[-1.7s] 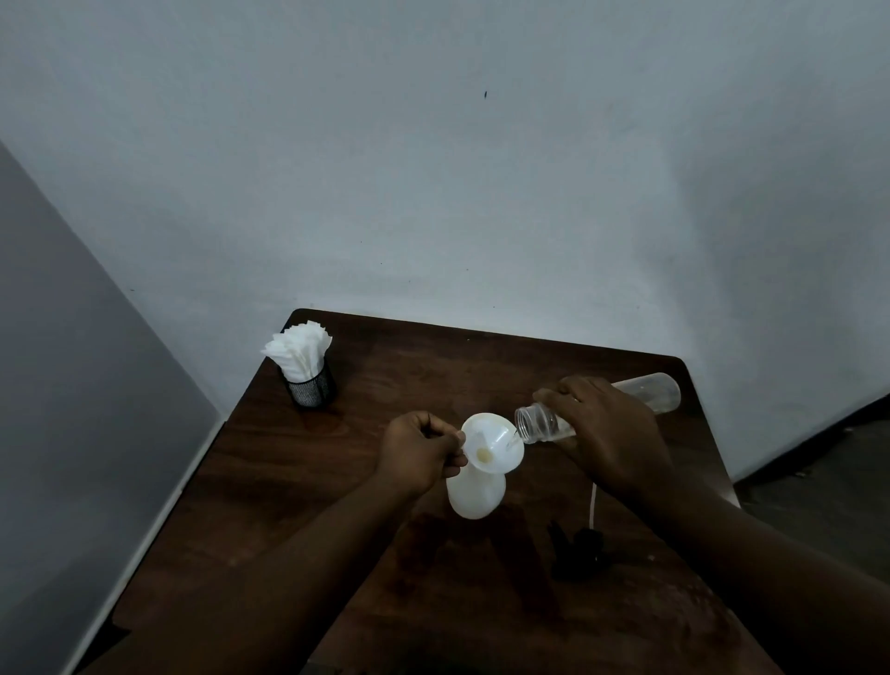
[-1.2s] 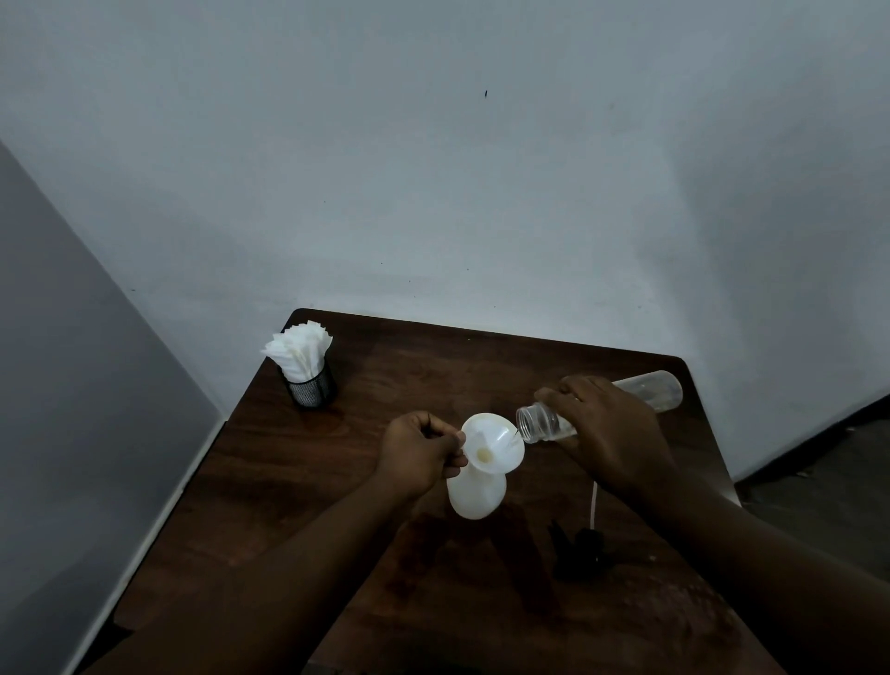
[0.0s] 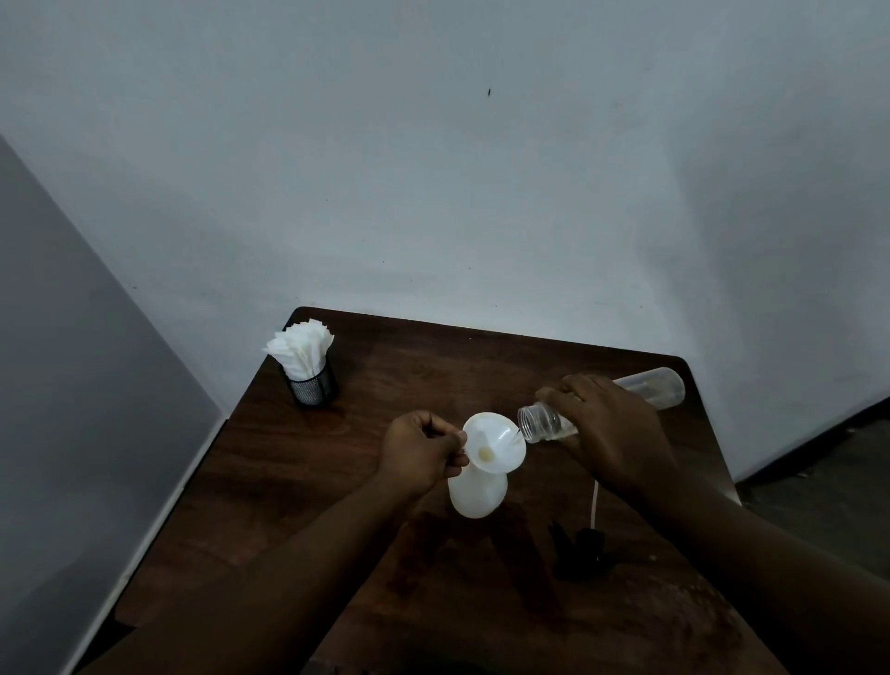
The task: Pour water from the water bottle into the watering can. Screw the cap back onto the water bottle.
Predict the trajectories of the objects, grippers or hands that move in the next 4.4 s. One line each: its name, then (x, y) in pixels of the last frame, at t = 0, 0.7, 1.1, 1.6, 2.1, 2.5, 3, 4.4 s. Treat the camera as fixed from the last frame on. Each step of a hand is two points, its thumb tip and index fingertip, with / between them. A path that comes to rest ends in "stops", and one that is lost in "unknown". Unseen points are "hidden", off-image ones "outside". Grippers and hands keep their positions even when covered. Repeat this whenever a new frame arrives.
clear water bottle: (605, 404) (564, 412) (554, 409) (545, 403) (545, 371) (540, 387) (548, 391) (557, 387)
purple bottle cap: hidden hidden (391, 486) (396, 460) (487, 324) (536, 321) (539, 333) (544, 341)
left hand: (459, 437)/(454, 440) (426, 424)/(437, 437) (411, 502)/(391, 462) (406, 469)/(399, 449) (503, 329)/(478, 305) (545, 338)/(523, 313) (545, 352)/(552, 311) (554, 358)/(554, 319)
right hand: (558, 433)/(545, 398) (535, 432)/(547, 384) (530, 411)/(545, 374) (521, 405)/(538, 368) (518, 369)/(539, 333) (512, 367)/(530, 345) (518, 375)/(533, 345) (532, 374)/(539, 352)

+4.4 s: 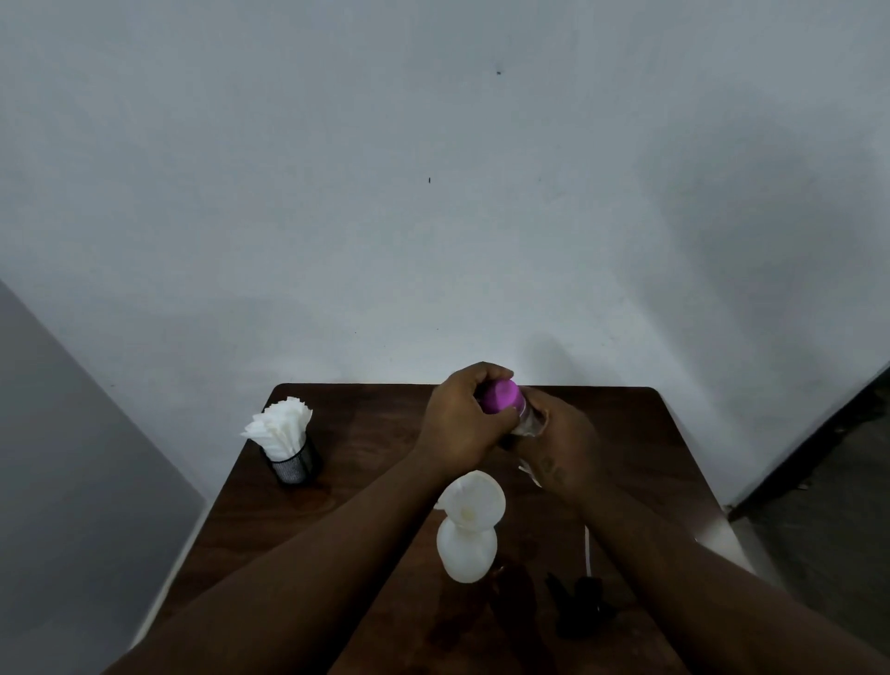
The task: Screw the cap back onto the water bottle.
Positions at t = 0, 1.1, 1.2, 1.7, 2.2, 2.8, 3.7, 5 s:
left hand: (513, 412)/(509, 374) (522, 403)/(489, 361) (522, 407)/(492, 363) (513, 416)/(496, 371) (521, 412)/(490, 363) stops
right hand: (496, 429)/(500, 407) (492, 427)/(500, 402) (494, 430)/(500, 403) (490, 434)/(497, 403) (489, 432)/(497, 403) (486, 431)/(495, 404) (487, 437)/(492, 405) (478, 429)/(487, 405)

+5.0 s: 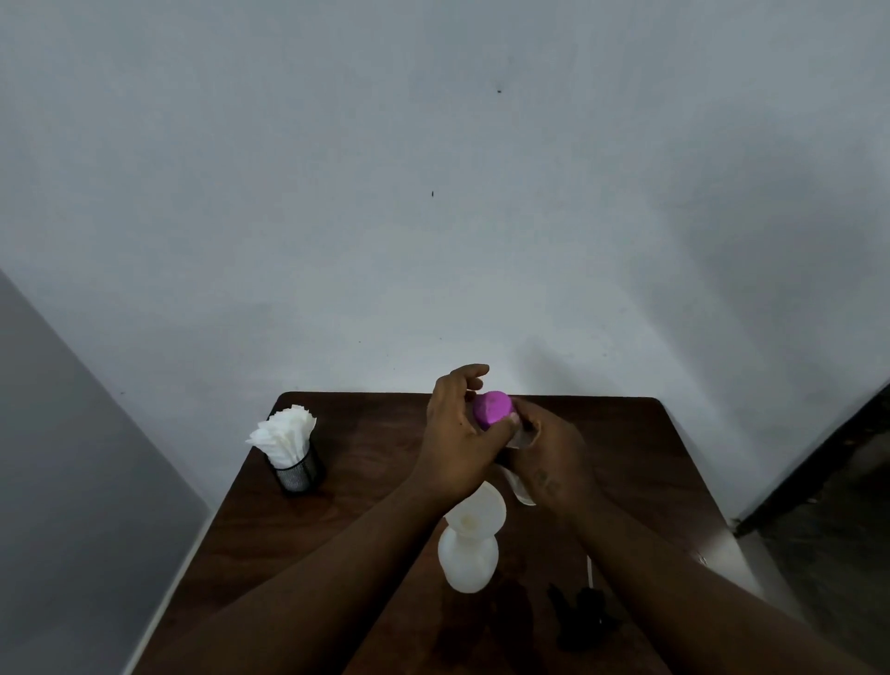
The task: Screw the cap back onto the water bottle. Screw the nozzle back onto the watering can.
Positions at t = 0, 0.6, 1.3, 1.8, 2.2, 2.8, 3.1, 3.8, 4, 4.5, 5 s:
clear water bottle: (515, 452) (515, 452) (487, 443) (392, 438) (382, 446) (379, 448) (372, 442) stops
purple bottle cap: (494, 408) (495, 411) (468, 395) (392, 389) (374, 398) (367, 404) stops
white funnel: (476, 511) (476, 511) (476, 511) (476, 511) (476, 511) (476, 511) (476, 511) (471, 510) (471, 505) (470, 488) (469, 494)
left hand: (517, 419)/(488, 370) (513, 431)/(488, 374) (482, 410)/(457, 364) (389, 399)/(375, 368) (370, 407)/(357, 382) (370, 406)/(357, 378) (367, 403)/(365, 372) (438, 519)/(445, 507) (434, 515)/(442, 502) (430, 499)/(435, 483) (430, 501)/(434, 490)
right hand: (479, 437)/(488, 413) (485, 445)/(493, 413) (452, 430)/(464, 395) (372, 423)/(383, 387) (363, 423)/(365, 394) (355, 425)/(367, 402) (402, 429)/(401, 400) (497, 538)/(493, 500) (495, 534)/(492, 498) (493, 515)/(491, 484) (493, 521)/(491, 490)

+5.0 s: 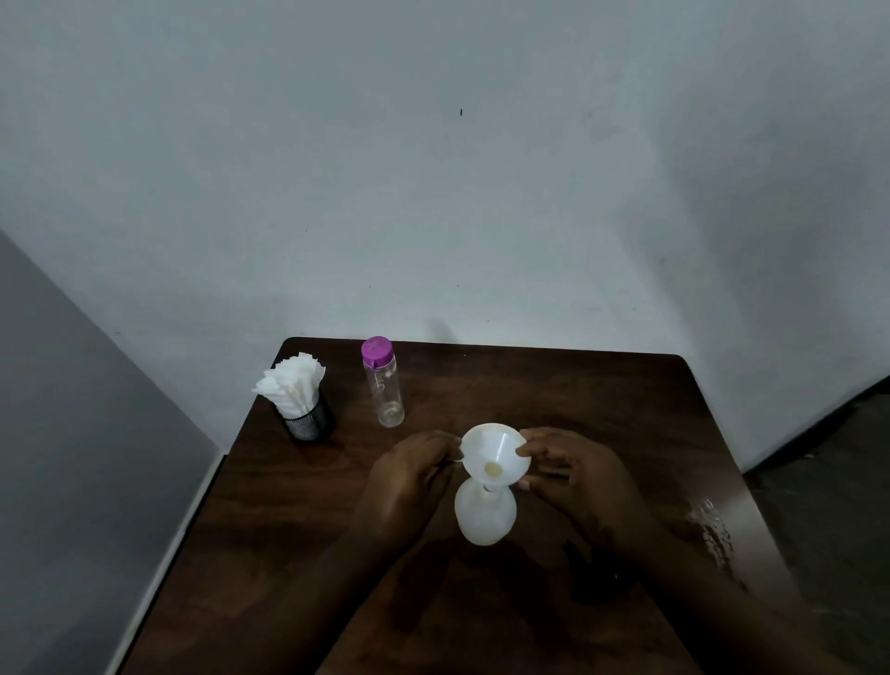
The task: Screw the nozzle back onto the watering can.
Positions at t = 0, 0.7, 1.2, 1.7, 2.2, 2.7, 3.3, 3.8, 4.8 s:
white funnel: (495, 455) (488, 406) (477, 418) stops
black spray nozzle with tube: (595, 571) (595, 571) (595, 571) (595, 571) (595, 571) (595, 571) (605, 573) (656, 534) (674, 495)
left hand: (456, 464)/(460, 452) (456, 406)/(459, 401) (452, 415)/(455, 407) (448, 417)/(456, 413) (445, 419)/(450, 414) (435, 480)/(438, 476) (465, 558)/(470, 556) (537, 527)/(545, 521) (498, 437)/(507, 430)
right hand: (521, 484)/(520, 452) (514, 400)/(514, 386) (495, 415)/(494, 412) (486, 419)/(493, 417) (497, 420)/(501, 421) (600, 512)/(597, 499) (594, 557)/(615, 564) (635, 545)/(655, 534) (651, 514)/(659, 485)

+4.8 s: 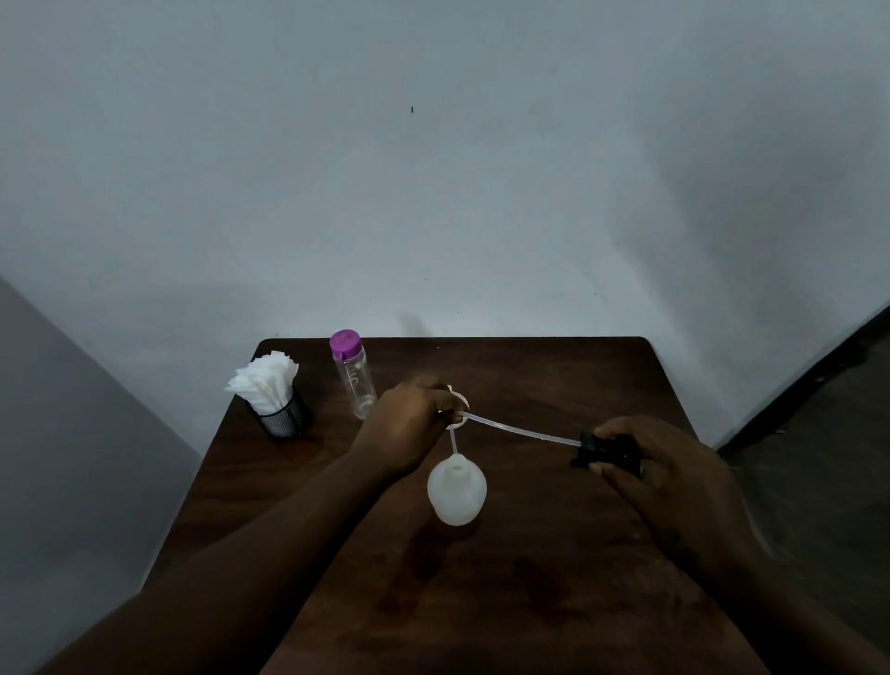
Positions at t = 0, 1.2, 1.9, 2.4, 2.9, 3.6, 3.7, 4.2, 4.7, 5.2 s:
black spray nozzle with tube: (610, 452) (472, 435) (453, 454) stops
left hand: (457, 415)/(466, 408) (465, 475)/(458, 460) (466, 481)/(448, 465) (462, 459)/(451, 458) (468, 470)/(445, 460) (465, 477)/(448, 451) (473, 478)/(445, 447) (468, 479)/(448, 448) (462, 459)/(434, 431) (469, 481)/(442, 453)
right hand: (595, 473)/(597, 445) (462, 448)/(460, 428) (451, 465)/(447, 450) (452, 467)/(439, 450) (458, 464)/(453, 448) (461, 462)/(449, 449) (460, 464)/(442, 457) (460, 466)/(449, 452) (456, 462)/(443, 449) (459, 457)/(438, 444)

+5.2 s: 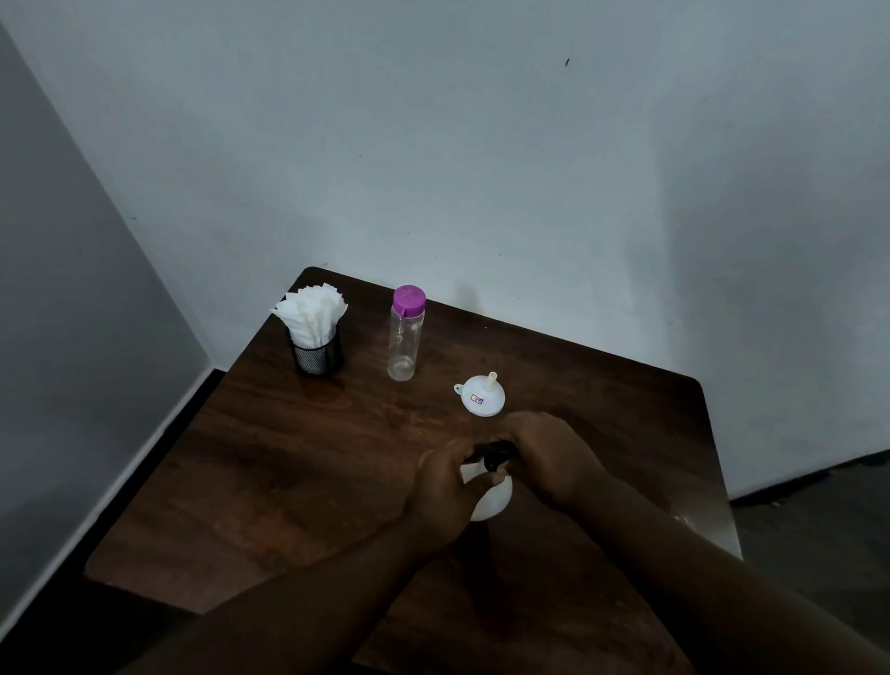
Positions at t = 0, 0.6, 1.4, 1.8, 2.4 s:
left hand: (506, 483)/(486, 446) (494, 484)/(482, 466) (519, 484)/(493, 453) stops

